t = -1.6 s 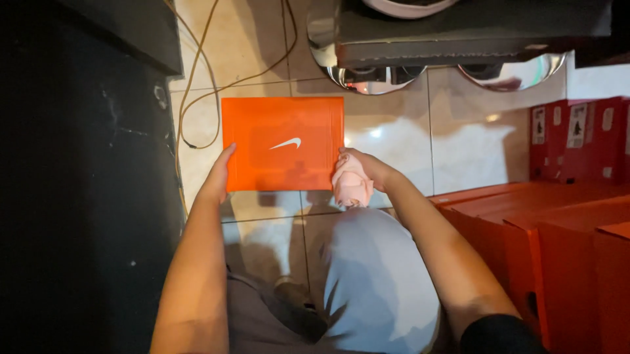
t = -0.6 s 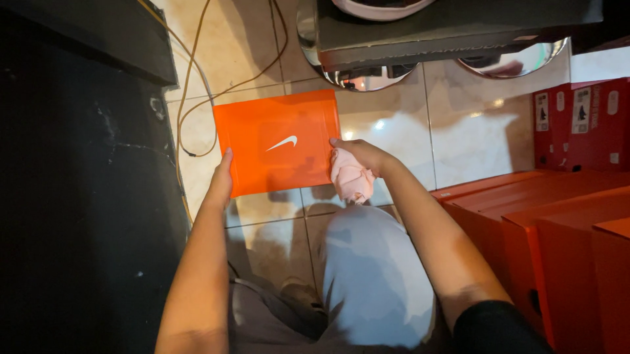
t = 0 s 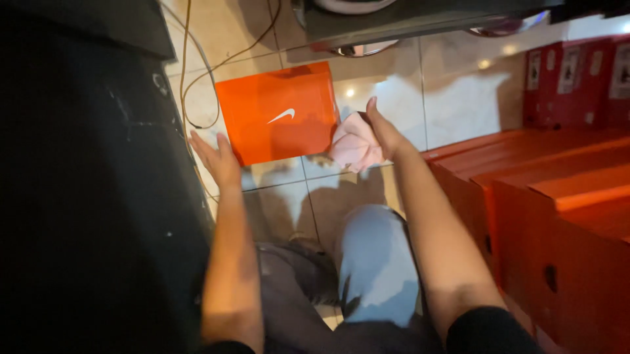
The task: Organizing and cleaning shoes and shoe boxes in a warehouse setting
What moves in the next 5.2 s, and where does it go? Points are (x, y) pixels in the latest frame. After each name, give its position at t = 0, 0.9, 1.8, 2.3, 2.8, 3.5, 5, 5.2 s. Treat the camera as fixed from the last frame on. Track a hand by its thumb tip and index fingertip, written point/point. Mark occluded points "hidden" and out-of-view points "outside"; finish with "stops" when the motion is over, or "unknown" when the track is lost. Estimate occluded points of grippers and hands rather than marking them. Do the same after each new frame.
pink cleaning cloth: (354, 144) (440, 344) hidden hidden outside hidden (281, 185) (271, 148)
orange Nike shoe box: hidden outside outside outside outside outside (287, 124) (279, 113)
pink sneaker: hidden outside outside outside outside hidden (302, 96) (291, 70)
left hand: (223, 132)/(194, 131) (448, 338)/(411, 289) outside unknown
right hand: (375, 96)/(354, 111) outside/(434, 307) unknown

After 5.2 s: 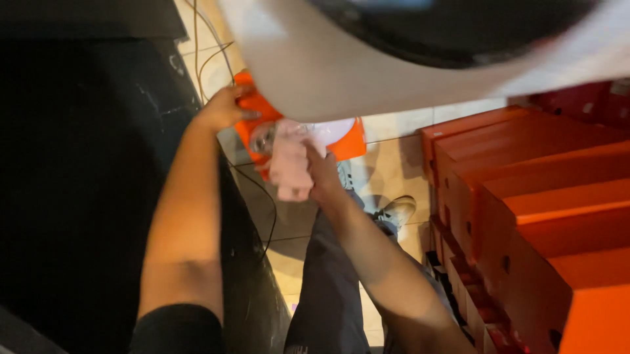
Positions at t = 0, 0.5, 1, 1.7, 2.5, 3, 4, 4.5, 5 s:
pink cleaning cloth: (290, 165) (355, 160) (337, 167) (332, 164) (338, 162) outside outside outside outside
orange Nike shoe box: (295, 128) (287, 154) (272, 154) (276, 158) (286, 137) (302, 130) stops
pink sneaker: (310, 135) (296, 127) stops
left hand: (262, 121)/(254, 92) (230, 124)/(233, 122) (233, 122)/(234, 116) (237, 127)/(236, 115) (239, 128)/(237, 117) (356, 255)/(348, 230) (610, 274)/(614, 247) (589, 275)/(587, 249) outside
right hand: (307, 142)/(315, 149) (373, 137)/(375, 138) (347, 123)/(351, 130) (339, 121)/(345, 136) (344, 142)/(368, 112) outside outside outside outside

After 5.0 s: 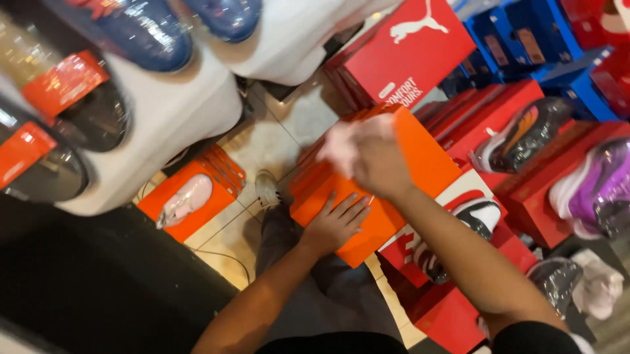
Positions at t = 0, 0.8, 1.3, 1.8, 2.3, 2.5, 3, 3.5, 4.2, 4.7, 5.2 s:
pink cleaning cloth: (349, 144) (351, 136) (327, 162) (410, 112) (403, 110) (431, 139) (409, 125) (419, 137) (407, 174) (413, 180) (377, 233)
left hand: (364, 228)/(370, 207) (359, 223)/(367, 204) (362, 225)/(365, 213) (357, 221)/(364, 204) (355, 220)/(362, 203) (359, 222)/(368, 206) (346, 178)/(327, 158) (347, 178)/(327, 160) (337, 177)/(331, 162) (336, 172)/(330, 161) (331, 168)/(325, 159)
right hand: (357, 163)/(358, 140) (349, 130)/(364, 126) (340, 177)/(331, 155) (413, 106)/(407, 110) (409, 111)/(400, 116) (429, 127)/(420, 138) (415, 132)/(419, 124) (426, 131)/(423, 135) (390, 197)/(404, 169) (392, 195)/(432, 188) (384, 225)/(390, 216)

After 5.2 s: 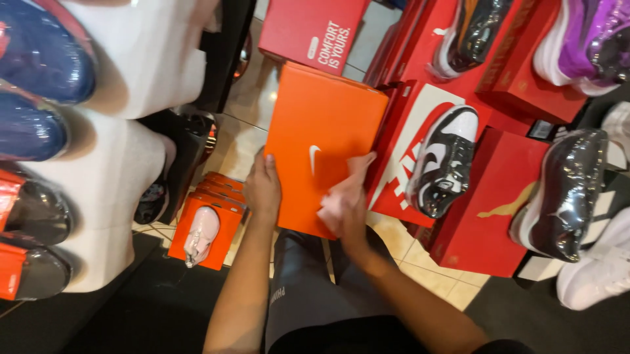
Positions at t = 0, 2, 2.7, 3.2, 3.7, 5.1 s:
pink cleaning cloth: (343, 197) (440, 265) (439, 272) (323, 194) (449, 142) (417, 214)
orange Nike shoe box: (321, 152) (343, 214) (389, 193) (391, 204) (387, 201) (369, 186)
white tissue paper: hidden (302, 213) (404, 190) (328, 158) (315, 157) (315, 157)
left hand: (270, 155)/(266, 147) (393, 314)/(376, 244) (440, 283)/(441, 255) (331, 215)/(317, 193) (448, 165)/(454, 139) (407, 228)/(424, 211)
right hand: (341, 186)/(352, 173) (442, 297)/(429, 270) (472, 245)/(490, 220) (468, 248)/(489, 219) (467, 240)/(476, 211) (459, 230)/(464, 207)

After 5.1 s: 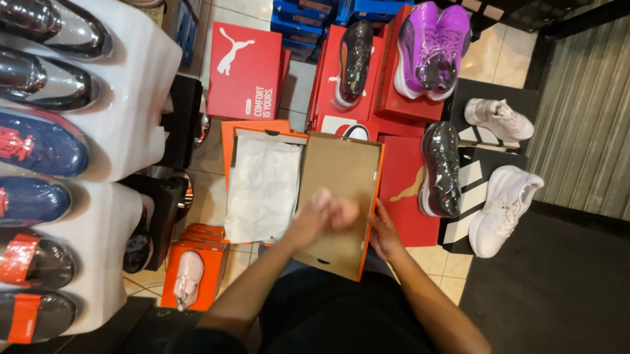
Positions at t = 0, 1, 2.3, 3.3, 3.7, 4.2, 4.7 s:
pink cleaning cloth: (335, 208) (203, 226) outside (259, 299) (259, 294) (258, 295) (269, 285)
orange Nike shoe box: (300, 197) (260, 194) (259, 297) (253, 266) stops
left hand: (330, 220)/(339, 205) (193, 224)/(206, 214) (246, 336)/(267, 340) (249, 296)/(248, 295) (247, 295)/(247, 295) (244, 294)/(246, 301) (256, 293)/(259, 282)
right hand: (371, 214)/(376, 198) (293, 212)/(301, 188) (273, 272)/(275, 241) (268, 248)/(265, 239) (263, 247)/(260, 238) (262, 248)/(260, 237) (271, 283)/(265, 274)

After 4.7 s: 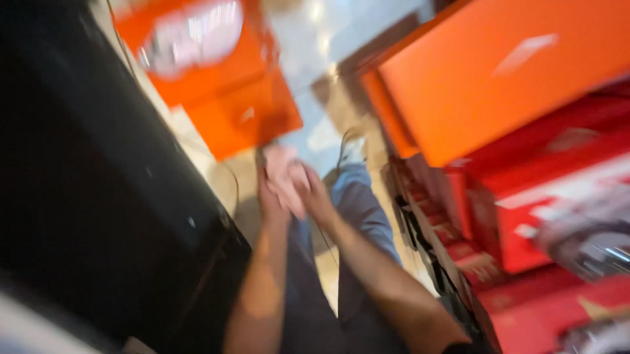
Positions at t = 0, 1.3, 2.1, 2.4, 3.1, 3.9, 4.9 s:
pink cleaning cloth: (283, 177) outside outside outside (581, 61) outside outside
orange Nike shoe box: (512, 69) (512, 69) (512, 69) (512, 69) (521, 59) outside outside
left hand: (259, 166)/(271, 157) outside outside outside outside outside outside
right hand: (292, 181)/(294, 161) outside outside outside (591, 66)/(600, 80) outside outside

